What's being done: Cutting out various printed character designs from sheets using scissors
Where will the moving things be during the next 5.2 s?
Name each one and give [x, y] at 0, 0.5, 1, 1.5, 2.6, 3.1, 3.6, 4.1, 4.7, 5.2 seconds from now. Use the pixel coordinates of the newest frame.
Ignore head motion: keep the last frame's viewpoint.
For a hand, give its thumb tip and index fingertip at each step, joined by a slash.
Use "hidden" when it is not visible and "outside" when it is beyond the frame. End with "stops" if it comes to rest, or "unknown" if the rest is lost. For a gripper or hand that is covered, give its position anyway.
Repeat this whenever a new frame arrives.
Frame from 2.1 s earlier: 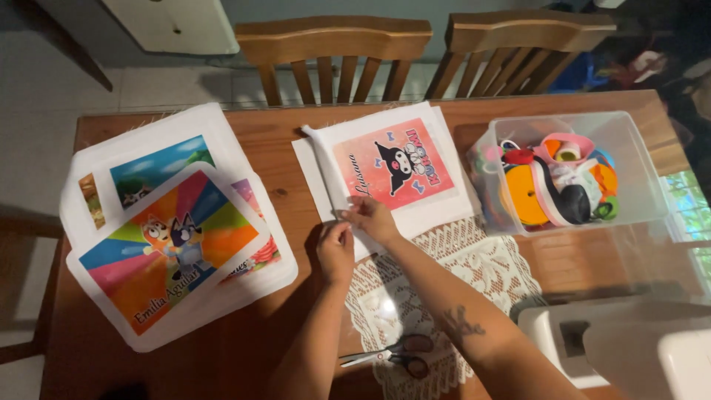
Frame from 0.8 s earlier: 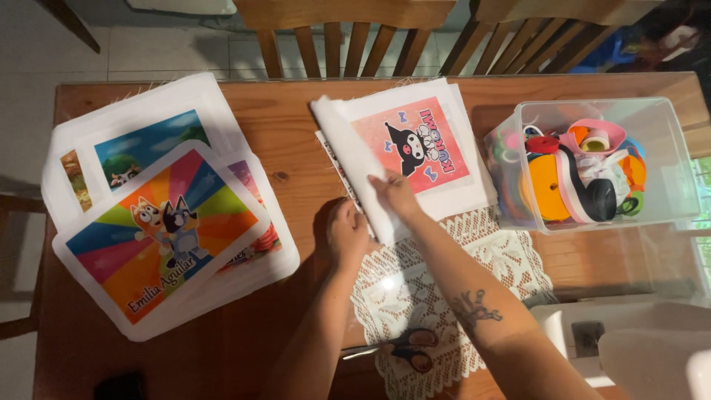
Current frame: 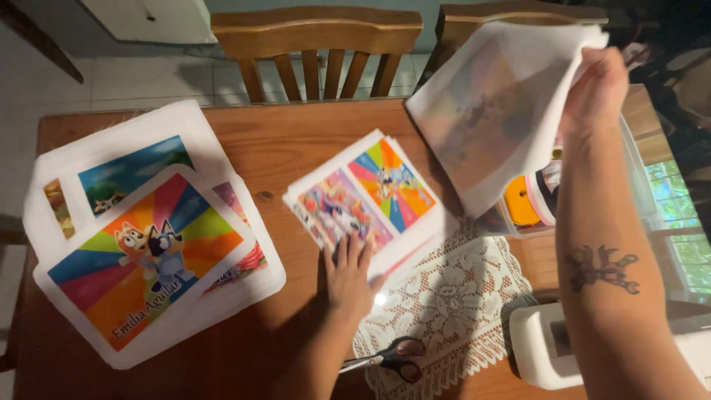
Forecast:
stack of sheets with pink Kuromi print: [500, 111] [409, 146] [367, 156] stops
black-handled scissors: [387, 358] [387, 358] [385, 356] [434, 398] outside outside outside outside stops
unicorn print sheet: [339, 213] [328, 278] [328, 276] [313, 320] [307, 341] [309, 352] [306, 348] [310, 353] [310, 350] [307, 346]
small rainbow Bluey print: [391, 183] [375, 237] [378, 245] [360, 279] [367, 304] [368, 312] [365, 303] stops
Avengers and Kuromi print sheet: hidden hidden [295, 296] [275, 350] [285, 389] stops
sheet stack with medium Bluey print: [411, 247] [403, 306] [409, 324] [393, 392] outside outside hidden hidden hidden hidden
left hand: [385, 274]/[369, 239] [371, 345]/[360, 307] [368, 316]/[368, 282] [360, 363]/[355, 329] [349, 390]/[350, 390] [347, 394]/[353, 399] [370, 393]/[370, 390] [376, 390]/[379, 399] [371, 381]/[375, 392] [370, 380]/[372, 394]
right hand: [583, 56]/[570, 43] [361, 128]/[369, 132] [402, 359]/[400, 342] outside/[456, 387] outside outside outside outside outside outside

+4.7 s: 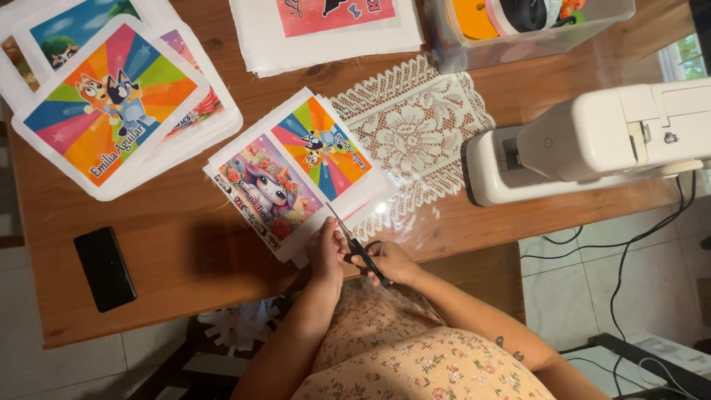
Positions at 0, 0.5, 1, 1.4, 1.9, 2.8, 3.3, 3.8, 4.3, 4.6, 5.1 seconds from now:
black-handled scissors: [355, 246] [353, 243] [353, 243] [352, 242] [351, 240] [345, 234] [340, 230] [336, 225] [334, 222] [331, 217] [325, 212]
right hand: [357, 262]/[365, 268] [355, 262]/[362, 267] [353, 261]/[362, 267] [354, 260]/[362, 266] [355, 256]/[359, 263] [348, 250]/[353, 259] [344, 246]/[350, 255] [338, 240]/[344, 248] [335, 238]/[339, 247] [327, 233]/[333, 244] [324, 228]/[329, 241]

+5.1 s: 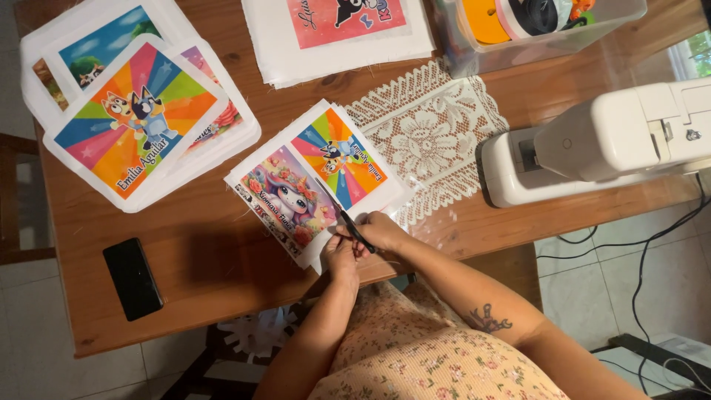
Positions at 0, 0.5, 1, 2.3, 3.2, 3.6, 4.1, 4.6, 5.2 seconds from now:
black-handled scissors: [344, 217] [340, 212] [336, 207] [325, 196] [317, 186] [314, 181] [308, 173] [301, 168] [296, 161]
right hand: [344, 232]/[349, 245] [344, 226]/[351, 239] [337, 218]/[344, 227] [328, 210]/[336, 218] [318, 200]/[324, 212] [313, 196]/[319, 207] [305, 190]/[315, 200] [306, 184]/[311, 195] [300, 177]/[307, 187]

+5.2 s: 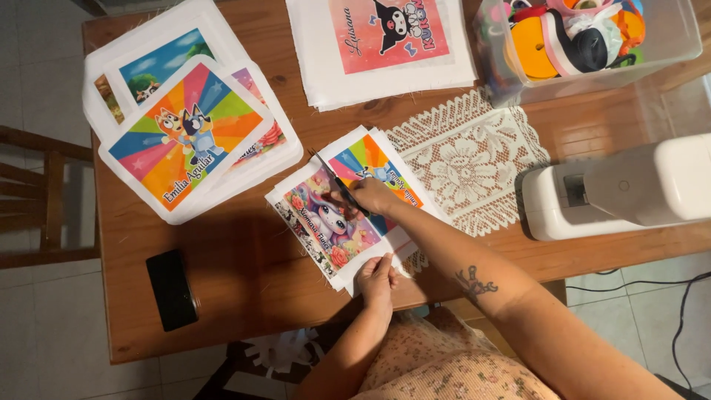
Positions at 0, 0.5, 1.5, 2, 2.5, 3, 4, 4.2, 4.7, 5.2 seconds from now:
black-handled scissors: [338, 182] [337, 176] [458, 192] [461, 200] [464, 206] stops
unicorn print sheet: [329, 220] [330, 219] [337, 214] [335, 215] [338, 219] [325, 209] [277, 274] [279, 274] [279, 274] [279, 245]
small rainbow Bluey print: [375, 178] [374, 177] [378, 179] [378, 179] [378, 179] [378, 179] [374, 183] [370, 198] [337, 299] [293, 275]
left hand: [390, 254]/[390, 260] [390, 255]/[391, 261] [322, 180]/[313, 161] [313, 177]/[307, 167] [321, 189]/[326, 180] [350, 239]/[359, 233] [322, 260]/[320, 235] [386, 278]/[377, 230] [319, 300]/[319, 289] [247, 263]/[241, 256]
right hand: [339, 197]/[344, 206] [337, 192]/[341, 201] [469, 217]/[482, 201] [471, 222]/[480, 210] [396, 235]/[405, 221] [370, 258]/[376, 248] [385, 236]/[394, 231] [378, 250]/[379, 251] [377, 280]/[373, 268] [333, 255]/[341, 244]

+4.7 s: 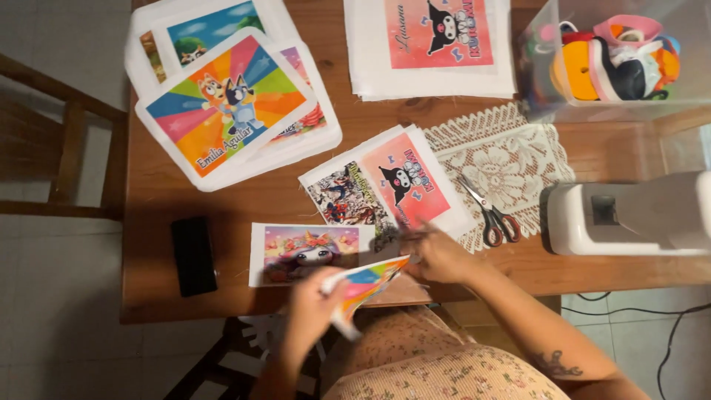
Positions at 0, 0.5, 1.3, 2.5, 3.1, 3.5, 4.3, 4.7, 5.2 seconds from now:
unicorn print sheet: [309, 253] [305, 227] hidden hidden hidden hidden hidden hidden hidden
small rainbow Bluey print: [364, 284] [315, 258] [306, 202] [251, 135] stops
Avengers and Kuromi print sheet: [378, 191] [378, 191] [378, 191] [382, 183] [401, 193] [397, 200] [397, 214] [380, 218] [343, 229]
sheet stack with medium Bluey print: [453, 222] [453, 222] [453, 222] [453, 222] [453, 222] [399, 265] [408, 180] [390, 166] [399, 159]
left hand: [346, 283]/[347, 273] [269, 240]/[264, 233] [256, 196]/[245, 186] [402, 250]/[403, 223] [359, 244]/[346, 218] [356, 268]/[345, 250] [332, 284]/[324, 277] [329, 278]/[317, 248] [315, 281]/[293, 257]
right hand: [402, 272]/[399, 260] [355, 244]/[363, 234] [354, 191]/[355, 182] [430, 221]/[432, 209] [444, 213]/[448, 190] [432, 211]/[441, 195] [446, 205]/[443, 197] [415, 190]/[417, 166] [475, 198]/[476, 179]

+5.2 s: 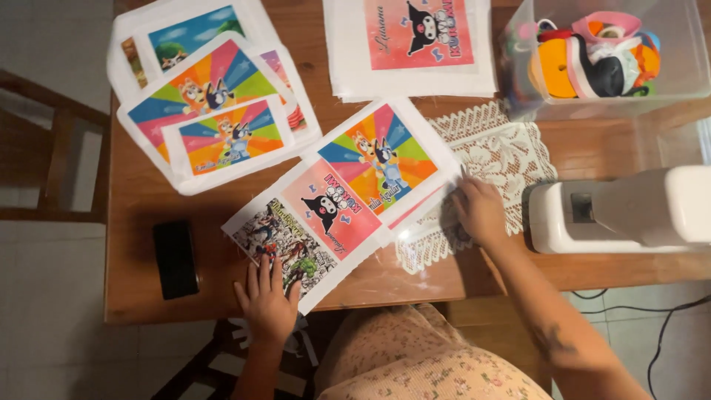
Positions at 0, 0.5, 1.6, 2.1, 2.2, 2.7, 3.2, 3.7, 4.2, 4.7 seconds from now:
black-handled scissors: [474, 214] [476, 216] [407, 310] [382, 304] [376, 304] [370, 301] stops
left hand: [298, 282]/[277, 259] [300, 303]/[276, 294] [335, 273]/[346, 273] [343, 267]/[349, 269] stops
right hand: [457, 198]/[459, 179] [479, 242]/[493, 233] [409, 328]/[422, 330] [377, 322]/[390, 329] [372, 322]/[385, 328] [365, 320]/[380, 328] [365, 322]/[382, 330] [362, 319]/[381, 328] [361, 318]/[379, 326] [364, 316]/[379, 322]

